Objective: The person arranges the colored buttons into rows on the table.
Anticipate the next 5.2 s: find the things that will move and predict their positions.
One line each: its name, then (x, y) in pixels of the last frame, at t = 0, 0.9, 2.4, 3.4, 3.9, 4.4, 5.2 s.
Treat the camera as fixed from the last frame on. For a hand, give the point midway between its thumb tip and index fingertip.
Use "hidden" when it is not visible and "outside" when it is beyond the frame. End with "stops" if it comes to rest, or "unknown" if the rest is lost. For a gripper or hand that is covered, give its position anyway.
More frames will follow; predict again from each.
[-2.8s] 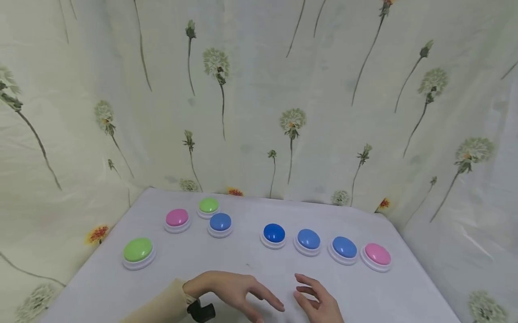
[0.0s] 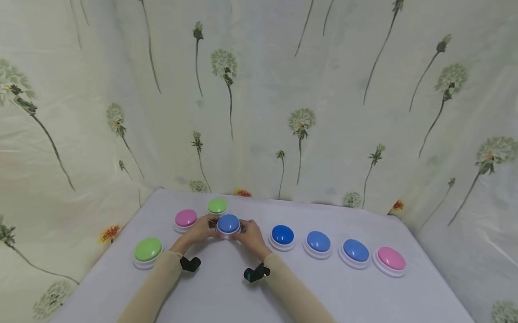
light blue button: (229, 225) (243, 236) (283, 267) stops
left hand: (235, 225) (248, 237) (285, 268) (285, 264) (266, 274) (220, 282) (144, 243)
right hand: (244, 226) (260, 236) (299, 268) (298, 265) (274, 260) (241, 268) (191, 259)

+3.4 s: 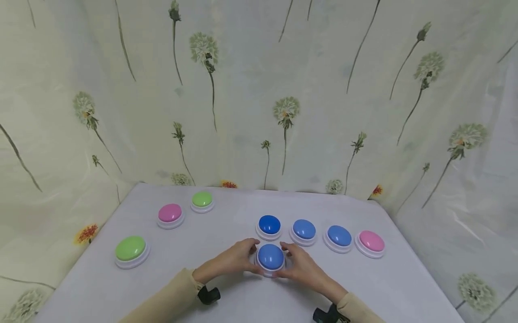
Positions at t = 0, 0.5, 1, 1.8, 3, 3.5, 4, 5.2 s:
green button: (130, 250) (130, 250) (130, 250) (130, 250) (132, 254) (141, 251) (180, 254) (284, 293)
left hand: (272, 254) (254, 266) (208, 277) (125, 242) (138, 254) (147, 252) (184, 256) (284, 294)
right hand: (285, 254) (262, 251) (229, 262) (176, 255) (158, 251) (165, 248) (200, 251) (299, 290)

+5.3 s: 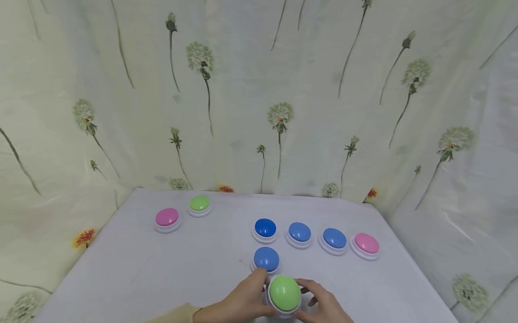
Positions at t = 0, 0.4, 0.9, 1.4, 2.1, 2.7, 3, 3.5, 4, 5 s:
green button: (284, 294) (303, 292) (308, 279) (306, 265) stops
left hand: (285, 296) (303, 295) (308, 282) (308, 277) (305, 289) (277, 298) (241, 300) (183, 274) (156, 241) (174, 220)
right hand: (299, 292) (318, 291) (323, 277) (323, 264) (319, 261) (282, 276) (255, 281) (203, 285) (187, 247) (190, 228)

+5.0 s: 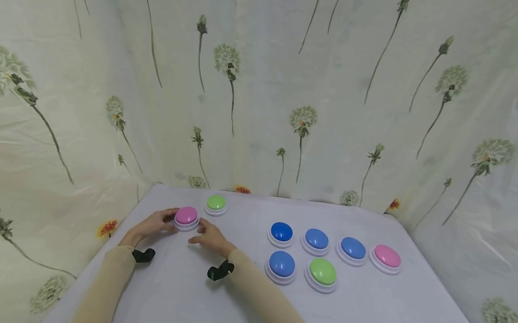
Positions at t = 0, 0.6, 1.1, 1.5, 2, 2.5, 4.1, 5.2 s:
pink button: (186, 217) (186, 226) (188, 230) (208, 236) (243, 260) (283, 297) (367, 302) (364, 288)
left hand: (192, 217) (193, 226) (195, 230) (215, 237) (247, 260) (287, 294) unknown
right hand: (207, 226) (206, 229) (208, 230) (226, 235) (261, 258) (300, 298) (385, 308) (380, 295)

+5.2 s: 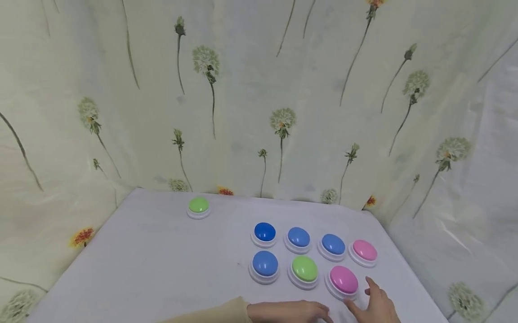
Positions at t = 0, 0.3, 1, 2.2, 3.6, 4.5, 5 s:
green button: (198, 206) (198, 206) (198, 206) (198, 206) (195, 213) (192, 226) (194, 228)
left hand: outside outside (226, 288) (198, 210) (206, 214) (203, 224) (205, 227)
right hand: (358, 287) (319, 293) (248, 282) (221, 216) (220, 219) (213, 224) (214, 227)

